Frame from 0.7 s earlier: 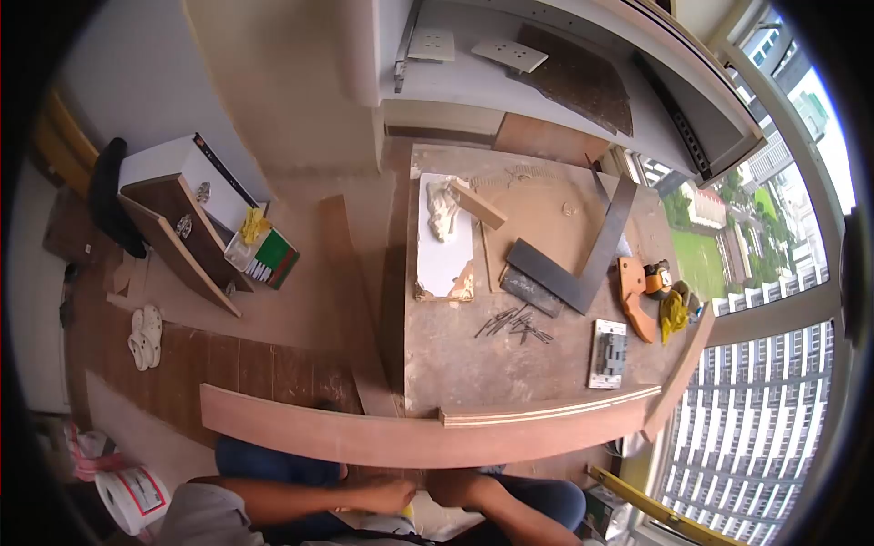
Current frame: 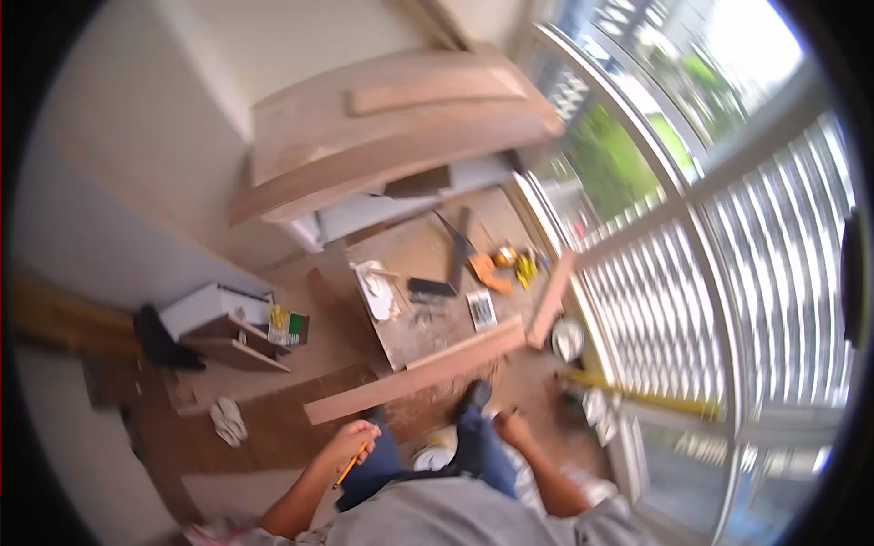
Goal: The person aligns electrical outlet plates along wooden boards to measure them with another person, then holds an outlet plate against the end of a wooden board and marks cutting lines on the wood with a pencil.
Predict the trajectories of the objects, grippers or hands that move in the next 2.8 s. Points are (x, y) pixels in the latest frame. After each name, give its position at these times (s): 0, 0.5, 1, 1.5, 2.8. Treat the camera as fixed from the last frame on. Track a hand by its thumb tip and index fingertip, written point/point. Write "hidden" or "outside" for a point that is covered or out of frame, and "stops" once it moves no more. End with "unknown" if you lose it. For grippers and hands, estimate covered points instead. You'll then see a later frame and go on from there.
yellow pencil: (351, 464) (267, 379) (348, 473) (353, 528) outside
left hand: (376, 428)/(379, 429) (300, 345)/(311, 351) (400, 459)/(402, 463) (399, 514)/(397, 513) outside
right hand: (493, 419)/(496, 417) outside outside outside outside

